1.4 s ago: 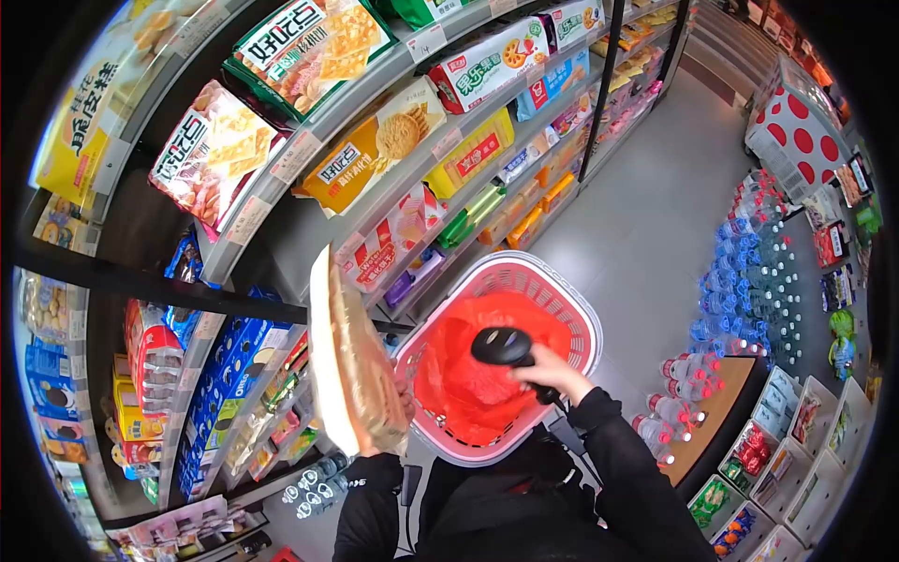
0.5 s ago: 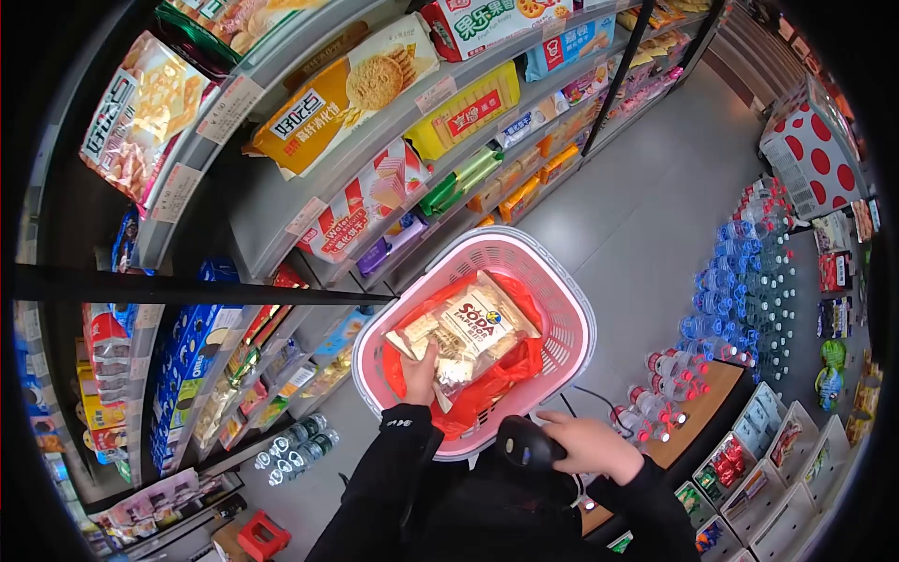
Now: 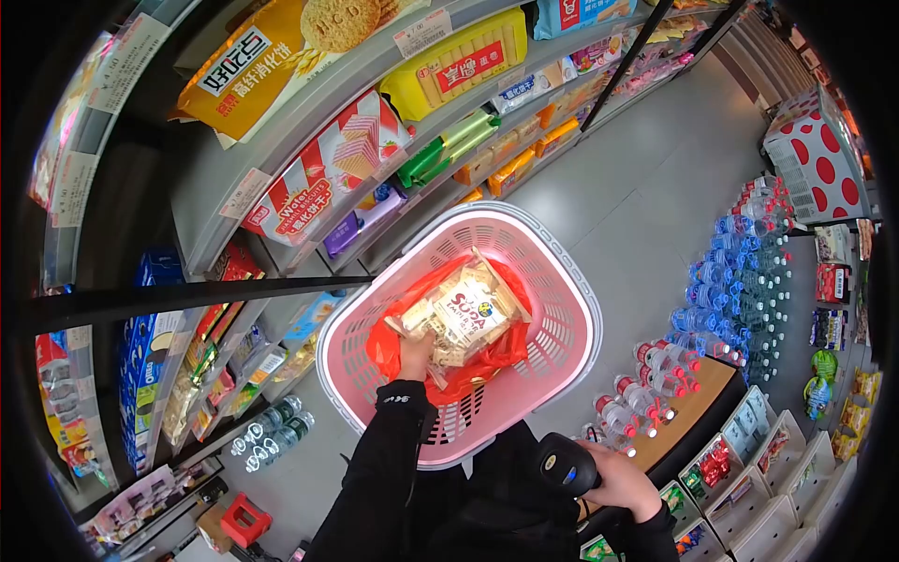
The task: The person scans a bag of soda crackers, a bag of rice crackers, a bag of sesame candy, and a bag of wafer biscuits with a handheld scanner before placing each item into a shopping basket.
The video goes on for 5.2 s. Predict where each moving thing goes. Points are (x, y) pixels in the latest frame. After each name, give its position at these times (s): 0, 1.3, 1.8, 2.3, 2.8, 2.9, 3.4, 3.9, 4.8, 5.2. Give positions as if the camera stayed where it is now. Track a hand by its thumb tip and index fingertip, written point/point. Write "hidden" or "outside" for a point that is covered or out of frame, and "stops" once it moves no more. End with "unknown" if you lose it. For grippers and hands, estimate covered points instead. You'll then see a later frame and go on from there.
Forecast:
black handheld barcode scanner: (566, 465) (298, 548) (240, 536) (198, 486) (191, 463) (189, 466) (195, 485) (185, 490) (185, 497) (202, 521)
bag of soda crackers: hidden (177, 427) (177, 427) (177, 427) hidden hidden hidden (189, 433) (207, 473) (215, 484)
left hand: (432, 331)/(420, 322) (243, 484)/(243, 467) (236, 504)/(240, 493) (212, 489)/(216, 479) (168, 444)/(166, 443) (169, 439)/(168, 438) (187, 420)/(186, 414) (174, 440)/(176, 431) (206, 500)/(209, 487) (214, 518)/(214, 495)
right hand: (576, 493)/(568, 453) outside/(305, 553) outside/(248, 543) (214, 510)/(202, 487) (200, 483)/(191, 459) (197, 488)/(190, 463) (203, 509)/(199, 491) (193, 512)/(188, 494) (192, 516)/(188, 500) (214, 540)/(199, 514)

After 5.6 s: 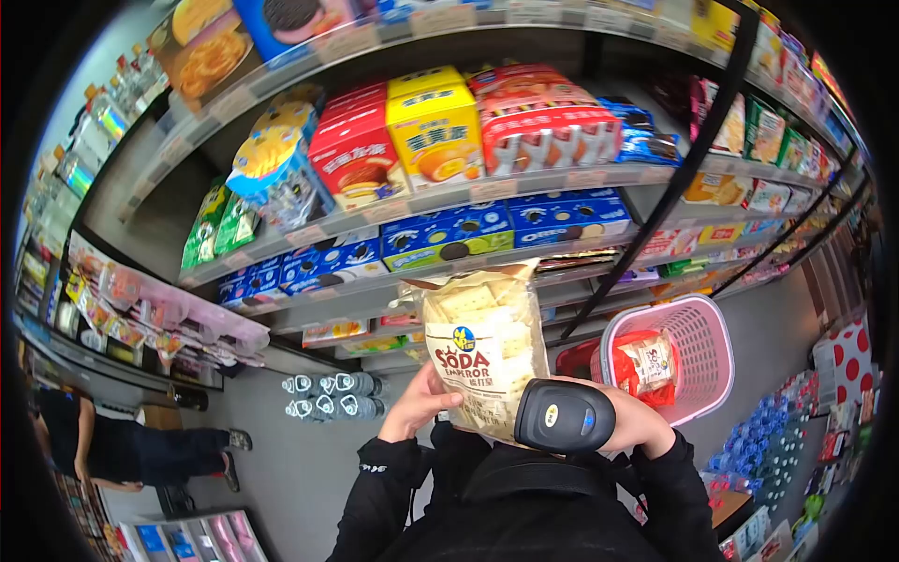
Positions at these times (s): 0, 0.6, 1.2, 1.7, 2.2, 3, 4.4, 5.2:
black handheld barcode scanner: (565, 416) (645, 428) (621, 419) (626, 412) (604, 442) (648, 465) (724, 446) (599, 394)
bag of soda crackers: (485, 348) (518, 347) (510, 362) (509, 364) (537, 361) (605, 420) (658, 353) (653, 357)
left hand: (458, 396)/(462, 357) (522, 339)/(582, 349) (535, 355)/(578, 340) (539, 343)/(581, 339) (516, 341)/(533, 348) (594, 395)/(593, 399) (652, 364)/(655, 356) (404, 307)/(395, 295)
right hand: (571, 449)/(549, 392) (646, 466)/(643, 426) (628, 455)/(620, 433) (628, 450)/(619, 428) (596, 482)/(599, 430) (626, 489)/(636, 465) (714, 465)/(716, 453) (594, 429)/(599, 402)

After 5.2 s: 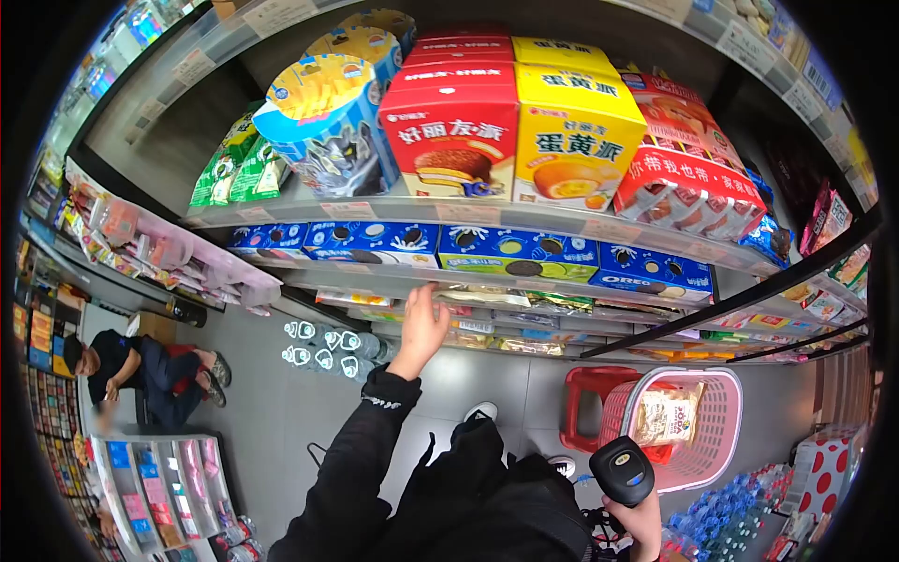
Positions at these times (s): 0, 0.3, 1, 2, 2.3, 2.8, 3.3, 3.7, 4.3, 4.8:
black handheld barcode scanner: (622, 471) (607, 478) (588, 479) (577, 466) (627, 494) (647, 542) (639, 534) (638, 528) (634, 514) (635, 536)
bag of soda crackers: (485, 296) (485, 296) (472, 296) (522, 398) (589, 413) (608, 419) (624, 387) (631, 390) (614, 380) (628, 412)
left hand: (444, 306)/(437, 289) (452, 281)/(446, 267) (423, 265)/(434, 259) (468, 422)/(482, 393) (544, 441)/(557, 382) (622, 386)/(633, 399) (643, 394)/(655, 415) (652, 395)/(674, 420) (643, 393)/(657, 413) (643, 417)/(647, 434)
right hand: (605, 504)/(619, 478) (583, 504)/(597, 489) (563, 508)/(577, 492) (563, 503)/(577, 460) (605, 527)/(630, 477) outside/(663, 513) (614, 557)/(640, 534) (611, 552)/(631, 531) (610, 538)/(623, 517) (612, 557)/(637, 531)

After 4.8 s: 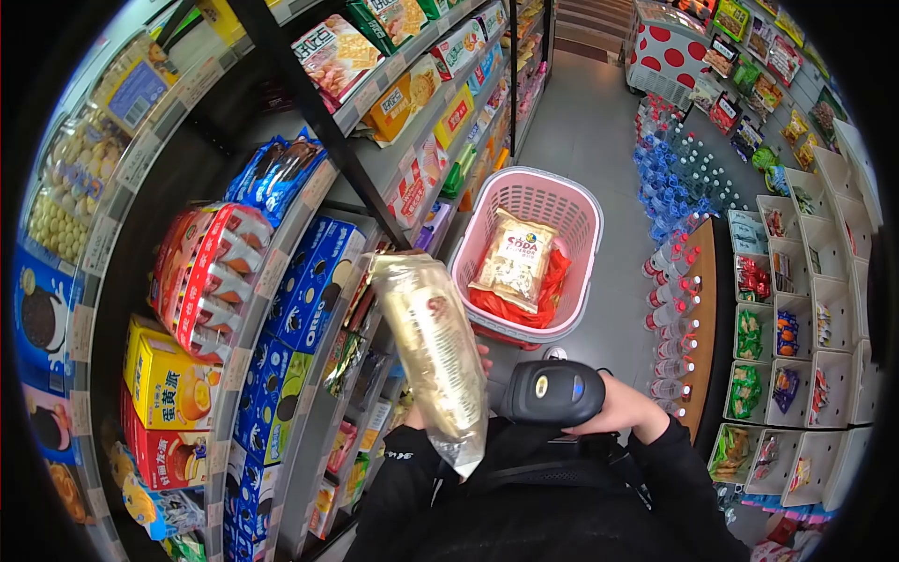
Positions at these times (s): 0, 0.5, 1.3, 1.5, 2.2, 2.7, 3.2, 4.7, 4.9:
black handheld barcode scanner: (555, 393) (606, 308) (658, 257) (653, 254) (589, 296) (532, 387) (551, 410) (498, 484) (527, 436)
bag of soda crackers: (433, 354) (537, 290) (515, 252) (518, 247) (518, 254) stops
orange and green bag of rice crackers: (344, 364) (344, 364) (344, 364) (344, 364) (344, 364) (344, 364) (356, 359) (430, 394) (405, 392)
left hand: (432, 348)/(467, 334) (509, 276)/(521, 280) (509, 235)/(488, 228) (504, 234)/(500, 232) (458, 341)/(453, 331) (329, 386)/(325, 385) (328, 374)/(325, 366) (436, 381)/(479, 373) (403, 374)/(464, 358)
right hand: (565, 427)/(551, 388) (624, 336)/(601, 309) (671, 277)/(653, 264) (666, 275)/(649, 259) (612, 328)/(594, 309) (548, 426)/(538, 396) (558, 450)/(552, 423) (523, 501)/(489, 462) (542, 470)/(531, 439)

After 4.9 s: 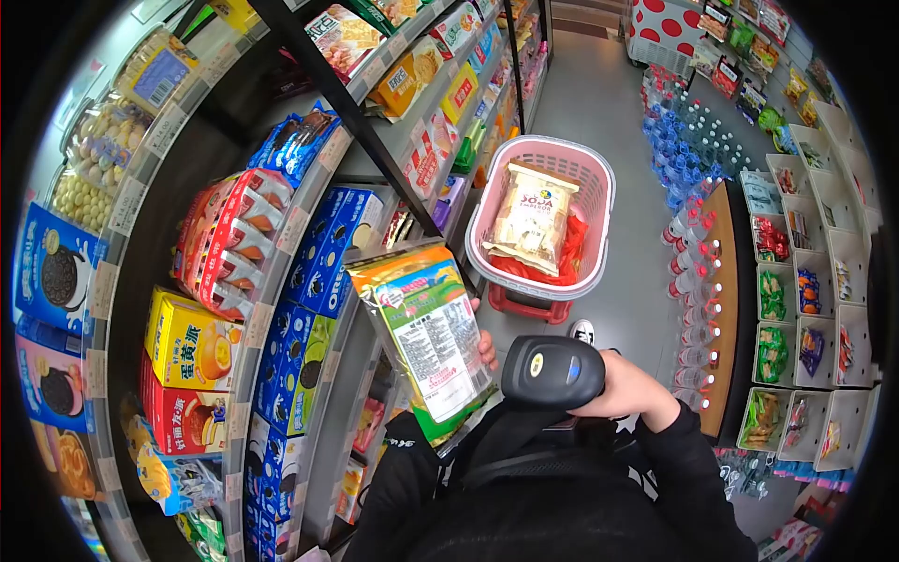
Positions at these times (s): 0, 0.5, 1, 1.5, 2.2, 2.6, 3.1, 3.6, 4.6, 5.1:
black handheld barcode scanner: (552, 372) (530, 366) (539, 357) (596, 255) (672, 194) (663, 189) (628, 202) (571, 274) (593, 242) (589, 238)
orange and green bag of rice crackers: (426, 337) (395, 333) (463, 317) (539, 235) (527, 194) stops
red bag of round rice crackers: (389, 258) (389, 258) (389, 258) (389, 258) (389, 258) (389, 258) (389, 258) (389, 258) (389, 272) (396, 285)
left hand: (423, 319)/(484, 301) (390, 324)/(440, 284) (448, 310)/(476, 296) (533, 243)/(529, 235) (520, 191)/(501, 178) (520, 195)/(510, 176) (515, 256)/(508, 246) (431, 338)/(430, 327) (360, 308)/(361, 301) (345, 322)/(344, 319)
right hand: (570, 409)/(557, 377) (546, 402)/(539, 379) (560, 392)/(532, 354) (620, 282)/(593, 256) (684, 211)/(666, 196) (678, 212)/(663, 199) (652, 229)/(631, 213) (596, 306)/(565, 273) (614, 278)/(590, 247) (608, 274)/(582, 240)

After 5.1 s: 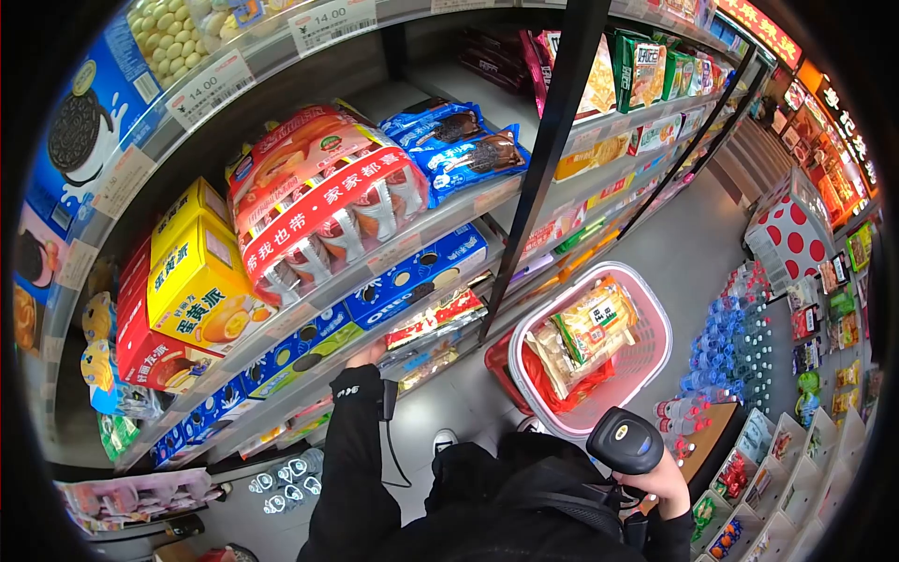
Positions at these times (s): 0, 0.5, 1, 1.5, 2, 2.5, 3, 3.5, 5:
black handheld barcode scanner: (625, 441) (572, 459) (511, 478) (531, 523) (589, 489) (645, 424) (669, 407) (685, 403) (693, 422)
red bag of round rice crackers: (435, 320) (400, 366) (440, 434) (484, 426) (478, 390) (558, 347) (614, 321) (640, 318) (642, 352)
left hand: (367, 315)/(366, 310) (361, 360)/(361, 351) (392, 443)/(398, 423) (433, 431)/(458, 402) (478, 376)/(510, 386) (573, 332)/(611, 337) (628, 309)/(652, 312) (643, 310)/(663, 312) (629, 368)/(629, 361)
right hand: (615, 480)/(619, 437) (565, 499)/(568, 455) (508, 515)/(508, 479) (519, 556)/(525, 503) (574, 525)/(590, 478) (641, 456)/(641, 431) (675, 435)/(665, 415) (693, 429)/(679, 410) (688, 447)/(686, 426)

